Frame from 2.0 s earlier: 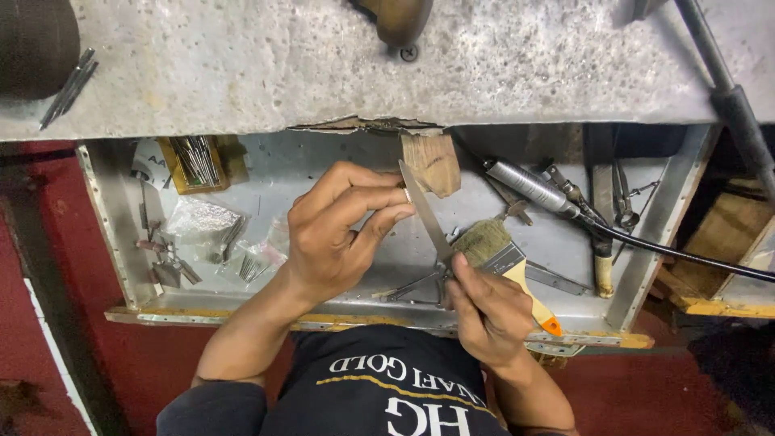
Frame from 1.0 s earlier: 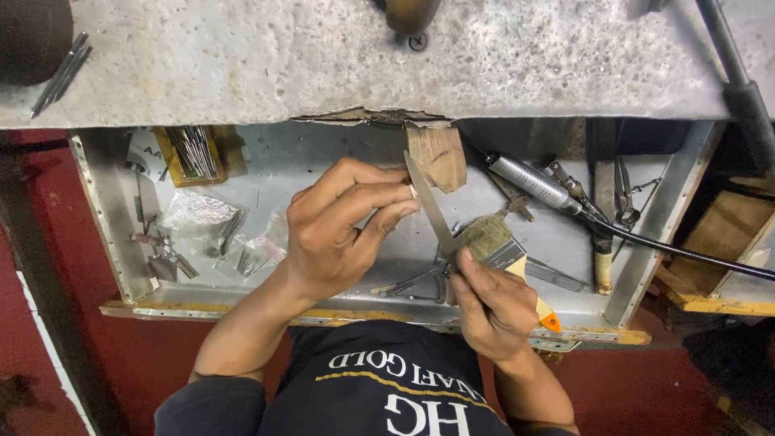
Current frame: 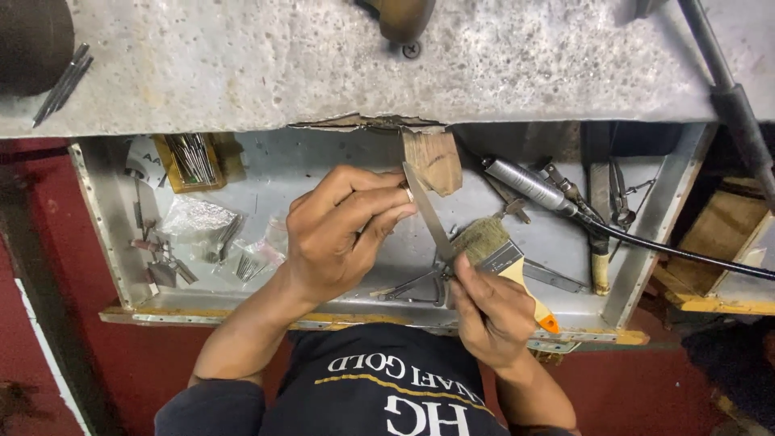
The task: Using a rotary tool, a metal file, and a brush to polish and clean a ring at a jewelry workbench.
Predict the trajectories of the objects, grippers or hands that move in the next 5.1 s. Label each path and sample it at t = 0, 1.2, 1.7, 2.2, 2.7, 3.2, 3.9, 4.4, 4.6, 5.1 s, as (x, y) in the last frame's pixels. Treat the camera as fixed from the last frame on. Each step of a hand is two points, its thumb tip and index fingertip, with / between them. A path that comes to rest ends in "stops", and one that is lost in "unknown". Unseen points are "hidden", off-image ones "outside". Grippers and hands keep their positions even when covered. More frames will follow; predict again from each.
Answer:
flat tapered metal file: (430, 218) (426, 204) (431, 216) (425, 202) (435, 223) hidden hidden hidden outside (449, 219)
small gold ring: (409, 195) (412, 195) (412, 195) (412, 195) (413, 199) (412, 195) (416, 200) (419, 204) stops
left hand: (410, 208)/(406, 190) (410, 207)/(408, 191) (412, 207)/(408, 191) (411, 208)/(408, 190) (411, 208)/(410, 193) (413, 205)/(412, 193) (414, 209)/(417, 202) (423, 213)/(422, 199) stops
right hand: (456, 276)/(461, 258) (454, 271)/(459, 254) (458, 276)/(463, 260) (453, 270)/(460, 253) (455, 281)/(463, 263) outside (722, 402)/(737, 389) (690, 433)/(715, 414) (649, 408)/(680, 384) (471, 284)/(477, 262)

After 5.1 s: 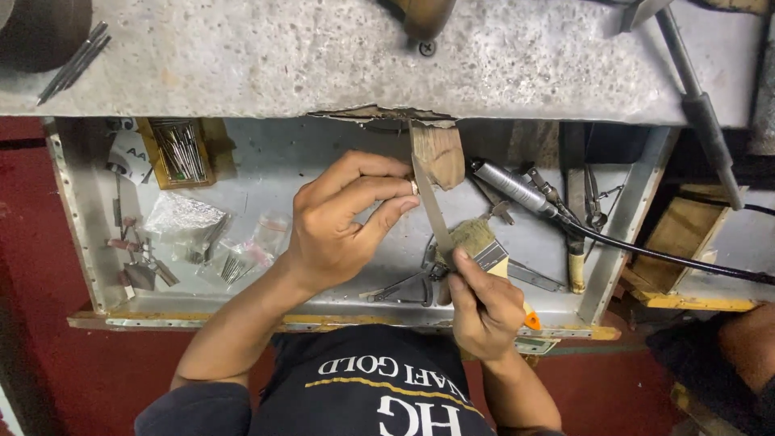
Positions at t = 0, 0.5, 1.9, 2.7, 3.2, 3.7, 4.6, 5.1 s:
flat tapered metal file: (434, 212) (428, 201) (428, 201) (428, 203) (424, 189) (433, 212) (428, 204) (425, 199)
right hand: (454, 275)/(460, 252) (451, 269)/(460, 248) (451, 266)/(457, 246) (449, 265)/(459, 248) (448, 257)/(455, 240) (456, 265)/(460, 248) (453, 267)/(459, 249) (450, 266)/(456, 247)

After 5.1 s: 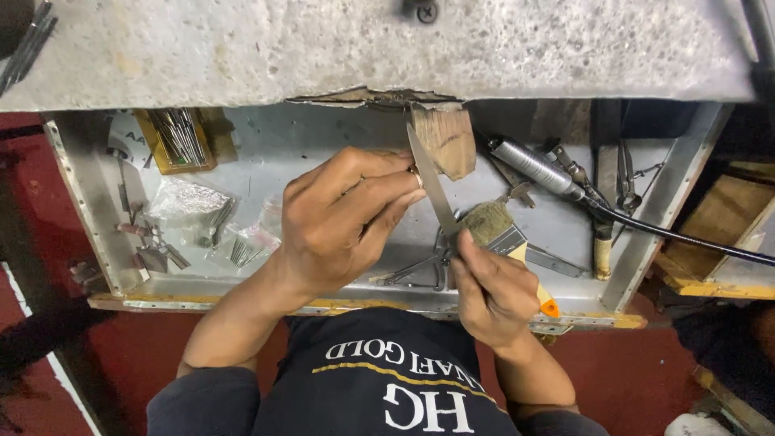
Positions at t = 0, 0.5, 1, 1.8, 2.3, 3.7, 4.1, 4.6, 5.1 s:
flat tapered metal file: (434, 187) (440, 202) (435, 192) (431, 180) (440, 203) (437, 202) (433, 194) (439, 205) (432, 188)

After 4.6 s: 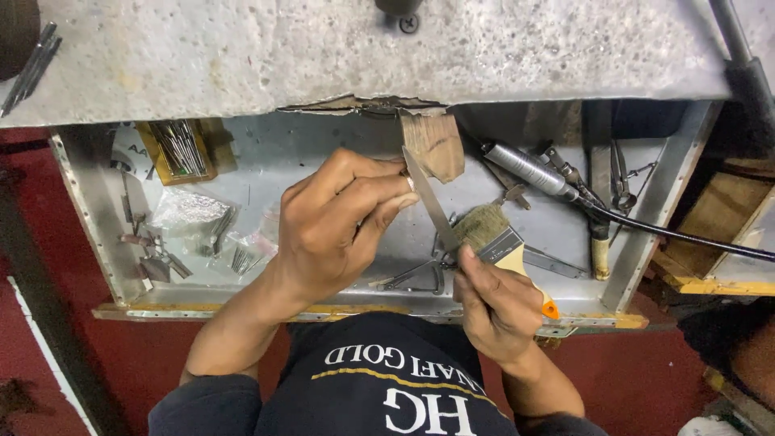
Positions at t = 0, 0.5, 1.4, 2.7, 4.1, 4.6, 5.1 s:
flat tapered metal file: (434, 207) (426, 191) (424, 192) (432, 207) (429, 200) (424, 189) (428, 199)

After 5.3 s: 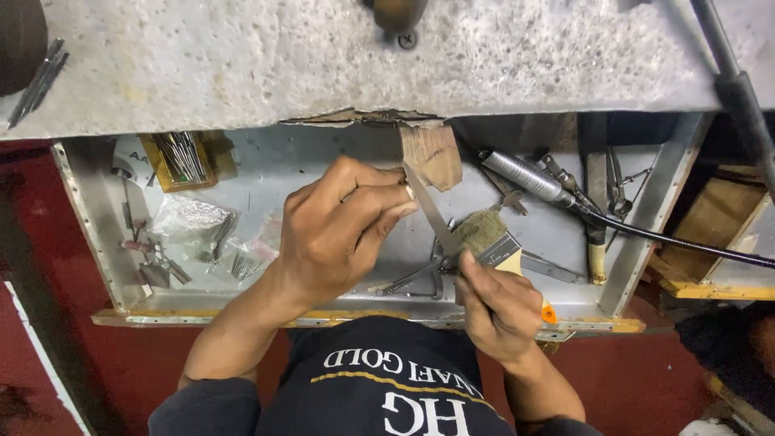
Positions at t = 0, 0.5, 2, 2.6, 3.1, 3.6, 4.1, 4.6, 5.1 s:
flat tapered metal file: (434, 216) (425, 197) (425, 198) (454, 205) (426, 197) (423, 191) (428, 204) (428, 203) (422, 193)
right hand: (459, 270)/(464, 252) (455, 262)/(460, 244) (458, 265)/(460, 246) (471, 271)/(481, 255) (457, 267)/(462, 246) (454, 265)/(457, 243) (456, 270)/(460, 247) (455, 268)/(460, 247) (454, 264)/(457, 241)

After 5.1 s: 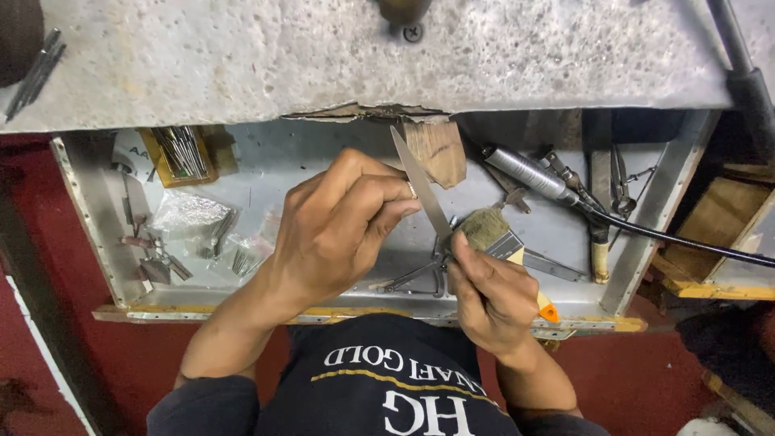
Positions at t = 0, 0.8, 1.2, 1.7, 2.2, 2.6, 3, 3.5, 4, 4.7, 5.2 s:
flat tapered metal file: (424, 193) (426, 198) (424, 196) (425, 196) (433, 210) (428, 202) (427, 200) (426, 198) (435, 211) (427, 199) (435, 213)

